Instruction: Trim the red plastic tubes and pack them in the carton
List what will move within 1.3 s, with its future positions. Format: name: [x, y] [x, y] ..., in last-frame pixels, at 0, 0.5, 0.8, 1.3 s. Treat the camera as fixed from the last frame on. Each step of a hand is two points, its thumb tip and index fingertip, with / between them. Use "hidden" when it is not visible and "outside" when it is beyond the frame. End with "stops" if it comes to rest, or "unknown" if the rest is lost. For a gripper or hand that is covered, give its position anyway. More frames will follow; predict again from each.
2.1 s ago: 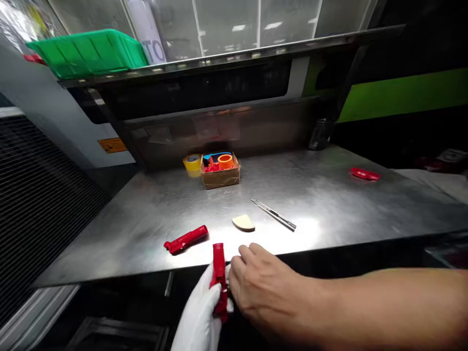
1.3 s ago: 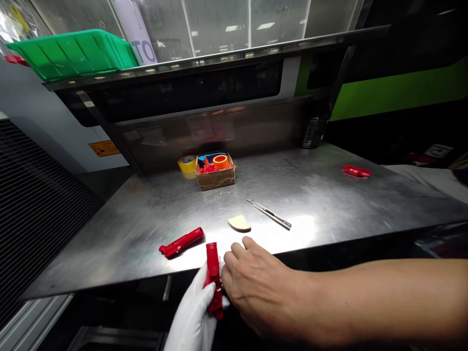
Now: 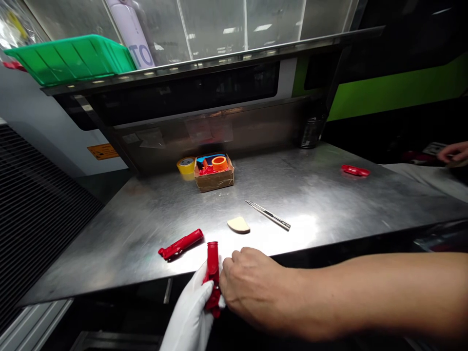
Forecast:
red plastic tube: [213, 278] [211, 276] [211, 275] [204, 269]
left hand: [215, 276]/[216, 254] [207, 272]/[210, 255] [210, 271]/[216, 257] [210, 267]/[204, 251]
right hand: [247, 303]/[239, 296] [235, 291]/[240, 281] [236, 289]/[244, 286] [231, 290]/[243, 286]

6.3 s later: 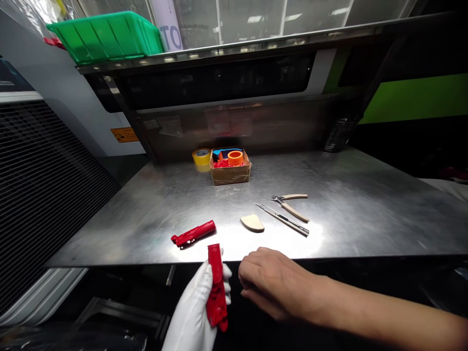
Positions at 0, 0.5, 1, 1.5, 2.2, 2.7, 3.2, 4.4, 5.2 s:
red plastic tube: hidden [219, 289] [214, 288] [217, 295] [211, 272] [209, 243] [208, 253] hidden hidden
red plastic tube: [194, 234] [194, 234] [194, 234] [194, 234] [218, 239] [213, 214] [238, 215] stops
slim metal utility knife: [283, 219] [279, 212] [268, 227] [247, 279] [250, 239] [236, 221] [232, 235] [243, 253] [235, 262]
right hand: [248, 295]/[251, 291] [280, 215]/[283, 214] [276, 234]/[270, 233] [254, 276]/[261, 283] [244, 256]/[252, 252] [231, 229]/[229, 229] [236, 236]/[249, 245] [249, 250]/[260, 258] [244, 261]/[252, 274]

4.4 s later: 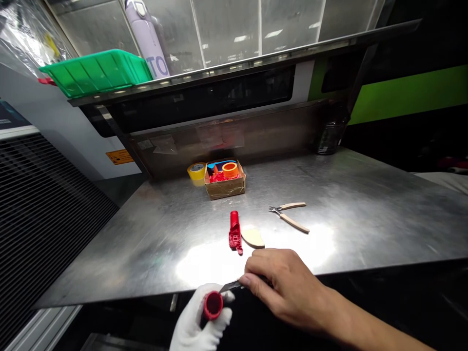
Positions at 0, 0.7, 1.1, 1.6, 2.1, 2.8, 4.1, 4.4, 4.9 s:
red plastic tube: hidden hidden [203, 304] [203, 300] [209, 303] [209, 332] hidden [228, 340] [233, 340]
slim metal utility knife: [235, 285] [229, 295] [227, 294] [226, 308] [244, 310] [236, 309] [256, 305] [255, 306] [244, 318]
right hand: [245, 277]/[258, 285] [241, 290]/[251, 305] [239, 295]/[251, 312] [233, 315]/[246, 328] [235, 342]/[240, 326] [247, 310]/[252, 334] [262, 308]/[256, 320] [263, 311]/[257, 322] [257, 322]/[266, 331]

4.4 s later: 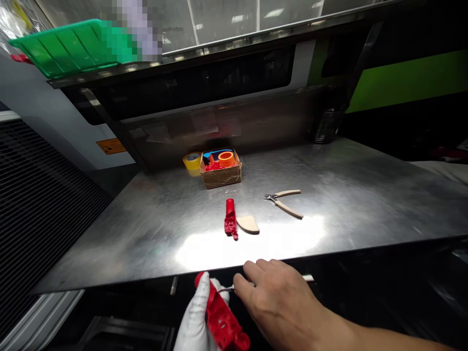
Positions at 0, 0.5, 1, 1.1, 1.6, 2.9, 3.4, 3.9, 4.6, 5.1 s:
red plastic tube: [221, 315] [226, 315] [224, 316] [226, 317] [228, 317] hidden [221, 320] [225, 317] [202, 319] hidden
slim metal utility knife: [247, 285] [237, 295] [240, 279] [232, 281] [232, 279] [240, 277] [248, 272] [256, 311] [255, 218] [224, 339]
cream wedge-shaped sponge: [248, 224] [248, 224] [248, 224] [248, 224] [248, 224] [248, 224] [248, 224] [248, 224] [250, 224] [209, 314]
left hand: [218, 282]/[218, 292] [219, 281]/[221, 298] [210, 273]/[217, 298] [217, 276]/[220, 293] [220, 281]/[219, 287] unknown
right hand: [255, 289]/[249, 299] [249, 299]/[257, 306] [241, 295]/[245, 300] [233, 304]/[239, 304] [241, 299]/[239, 305] [236, 293]/[240, 297] [237, 281]/[239, 287] [240, 337]/outside [251, 225]/[253, 221] [228, 332]/[212, 326]

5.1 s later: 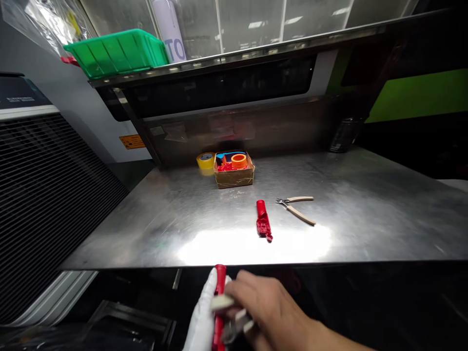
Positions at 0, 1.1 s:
red plastic tube: [263, 220] [287, 215]
slim metal utility knife: [238, 327] [291, 215]
cream wedge-shaped sponge: [223, 303] [272, 226]
right hand: [242, 321]/[227, 313] [288, 220]/[291, 215]

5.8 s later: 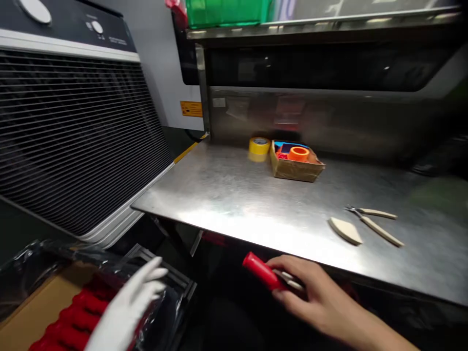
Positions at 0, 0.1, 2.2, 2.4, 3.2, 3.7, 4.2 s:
red plastic tube: [268, 276] [265, 295] [327, 293] [356, 318] [312, 292] [300, 285] [317, 296]
slim metal utility knife: [290, 281] [288, 297] [339, 283] [374, 311] [340, 299] [328, 309] [341, 285]
left hand: [155, 282]/[156, 261] [236, 293]/[234, 259] [340, 291]/[330, 295] [382, 334]/[365, 322] [332, 292]/[319, 293] [315, 287]/[301, 277] [333, 295]/[320, 290]
right hand: [279, 290]/[265, 272] [278, 317]/[261, 292] [343, 310]/[338, 289] [382, 337]/[353, 306] [355, 300]/[354, 315] [339, 313]/[352, 332] [332, 288]/[350, 303]

